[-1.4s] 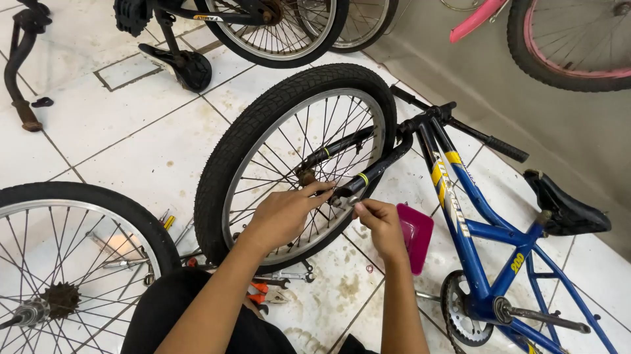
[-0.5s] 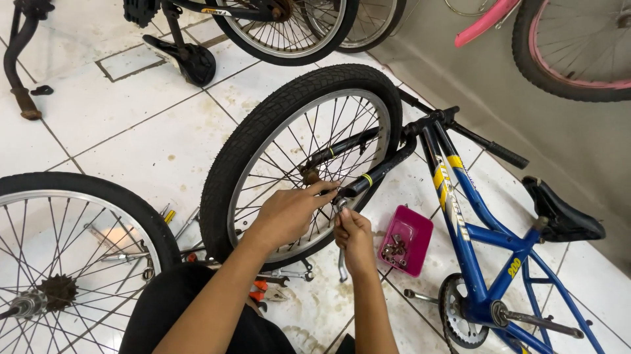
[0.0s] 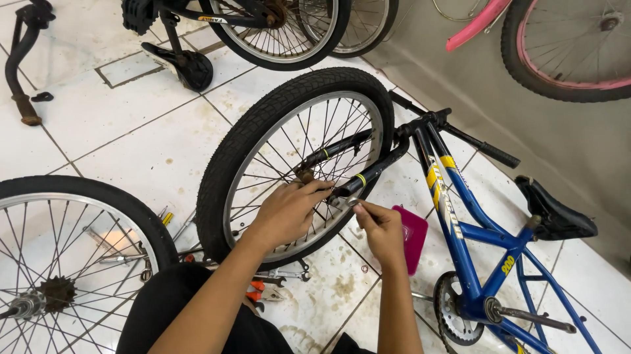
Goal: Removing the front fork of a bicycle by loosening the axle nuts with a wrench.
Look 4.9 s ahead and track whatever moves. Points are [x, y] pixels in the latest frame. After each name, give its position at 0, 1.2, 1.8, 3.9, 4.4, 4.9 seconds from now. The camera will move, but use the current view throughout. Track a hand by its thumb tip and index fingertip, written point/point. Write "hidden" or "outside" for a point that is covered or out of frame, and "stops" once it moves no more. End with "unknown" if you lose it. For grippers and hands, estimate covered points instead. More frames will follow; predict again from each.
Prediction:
silver offset ring wrench: [377, 214] [310, 250] [325, 235] [341, 223] [357, 221] [343, 237]
left hand: [306, 213]/[328, 196] [333, 253]/[314, 227] [325, 224]/[324, 224] [343, 226]/[342, 237] [362, 211]/[372, 211] [351, 231]/[350, 239]
right hand: [355, 208]/[352, 203] [346, 204]/[334, 214] [340, 200]/[355, 196] unknown

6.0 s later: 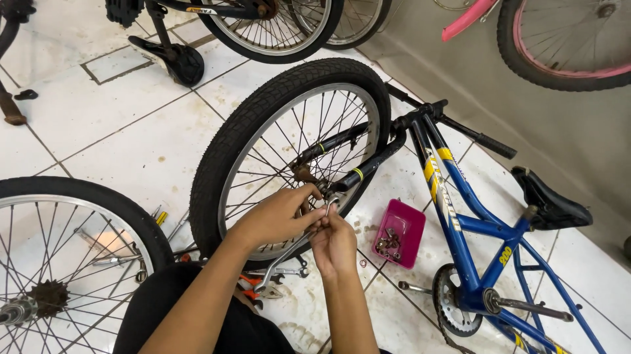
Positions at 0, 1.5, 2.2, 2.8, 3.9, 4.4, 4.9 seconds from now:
silver offset ring wrench: [296, 247] [303, 252] [364, 206] [325, 275] [340, 278] stops
left hand: [320, 213]/[318, 202] [310, 214]/[332, 182] [308, 212]/[331, 188] [322, 209]/[335, 202] [311, 204]/[329, 186] stops
right hand: [336, 203]/[325, 209] [333, 202]/[322, 209] [341, 206]/[337, 206] [329, 231]/[325, 240] [336, 228]/[352, 205] [330, 226]/[347, 205] [327, 206]/[338, 201]

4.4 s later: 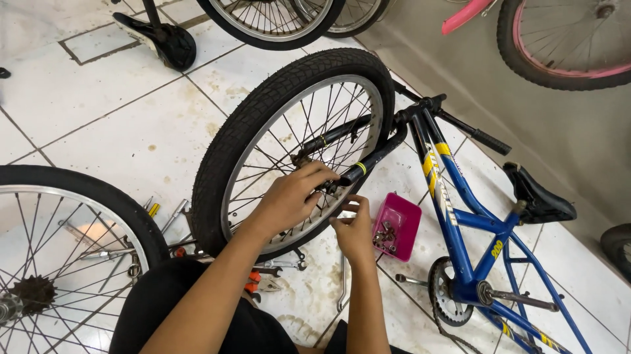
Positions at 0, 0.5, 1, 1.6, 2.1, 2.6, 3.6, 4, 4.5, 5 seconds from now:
small metal axle nut: [331, 189] [336, 192] [332, 191] [331, 188] [330, 188] [331, 188] [344, 215] [320, 218] hidden hidden
left hand: [316, 198]/[336, 180] [316, 197]/[334, 182] [316, 197]/[333, 182] [314, 197]/[331, 183] [313, 192]/[324, 174] [300, 195]/[313, 178] [310, 195]/[314, 178] [300, 198]/[310, 195] [275, 244]/[277, 247] [301, 254]/[291, 234]
right hand: [330, 219]/[347, 198] [331, 199]/[341, 194] [326, 198]/[338, 192] [326, 190]/[339, 185] [327, 194]/[338, 186] [322, 191]/[337, 186] [356, 207]/[347, 208] [316, 225]/[314, 213] [304, 232]/[292, 208] [301, 230]/[293, 210]

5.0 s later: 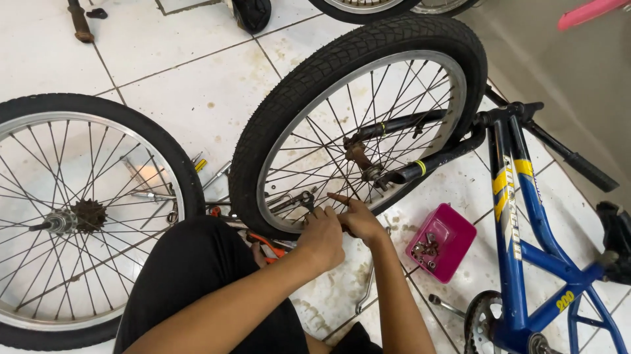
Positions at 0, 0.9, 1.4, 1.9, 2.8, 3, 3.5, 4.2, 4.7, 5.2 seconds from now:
left hand: [332, 242]/[326, 220] [367, 199]/[330, 200] [365, 197]/[340, 214] [368, 181]/[333, 187] [364, 190]/[342, 191] [366, 190]/[344, 195] [364, 195]/[349, 201] [365, 201]/[345, 197] [363, 202]/[350, 196] [340, 228]/[322, 229]
right hand: [336, 219]/[332, 197] [336, 222]/[335, 198] [336, 223]/[333, 204] [337, 223]/[335, 204] [362, 209]/[357, 214] [359, 205]/[353, 204] [357, 210]/[352, 210] [352, 210]/[345, 211] [351, 202]/[349, 206] [374, 207]/[364, 211]

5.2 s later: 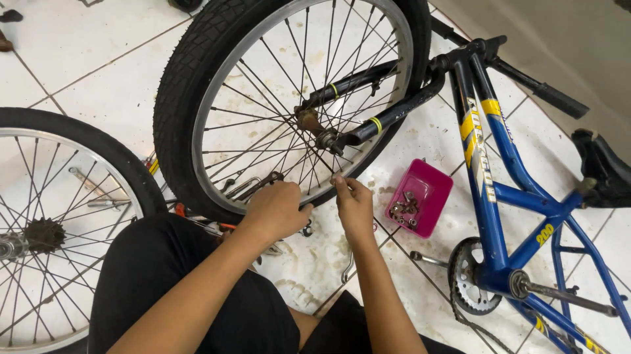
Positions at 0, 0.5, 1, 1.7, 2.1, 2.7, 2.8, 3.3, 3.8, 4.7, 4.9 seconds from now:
pink plastic tub of nuts: [419, 198] [419, 198] [393, 212] [386, 218] stops
small metal axle nut: [337, 179] [381, 218] hidden hidden hidden hidden hidden hidden hidden hidden hidden
left hand: [306, 206]/[289, 211] [374, 225]/[380, 213] [371, 221]/[369, 207] [374, 236]/[376, 224] [370, 236]/[372, 217] [364, 228]/[369, 218] [360, 227]/[366, 217] [323, 229]/[330, 230] [311, 216]/[314, 216] [240, 158]/[233, 147] [224, 161]/[224, 149]
right hand: [340, 179]/[331, 184] [385, 214]/[377, 229] [350, 247]/[360, 250] [375, 227]/[373, 220] [398, 225]/[395, 210] [354, 250]/[355, 241] [358, 245]/[357, 235] [349, 223]/[350, 208] [319, 200]/[320, 185] [345, 141]/[364, 119] [376, 105]/[405, 98]

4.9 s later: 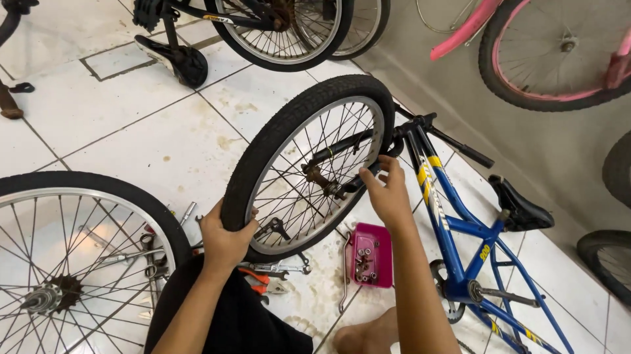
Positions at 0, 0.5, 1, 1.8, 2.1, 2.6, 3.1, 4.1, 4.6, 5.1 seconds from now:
bicycle wheel with black tire and rusty hub: [314, 174] [319, 172] [325, 179] [356, 213] [362, 223] [363, 224] [366, 219] [359, 221] stops
blue bicycle frame with black fork and handlebar: [441, 222] [452, 213] [453, 208] [478, 222] [489, 225] [485, 220] [480, 209] [483, 213] [487, 223] [485, 215]
pink plastic tub of nuts: [371, 255] [371, 255] [371, 255] [371, 255] [371, 255] [371, 255] [371, 255] [415, 277] [424, 300] [457, 309]
left hand: [250, 222]/[252, 213] [251, 215]/[251, 219] [272, 210]/[265, 220] [324, 256]/[337, 240] [345, 309]/[362, 259] [354, 234]/[357, 193] [352, 215]/[356, 177] [346, 217]/[349, 185] stops
right hand: [362, 167]/[378, 158] [354, 179]/[361, 174] [438, 91]/[412, 107] [421, 194]/[465, 162] [435, 227]/[478, 193] [436, 249]/[471, 209] [483, 232]/[466, 211] [441, 308]/[439, 308] [380, 280]/[394, 261] [483, 255]/[454, 237]

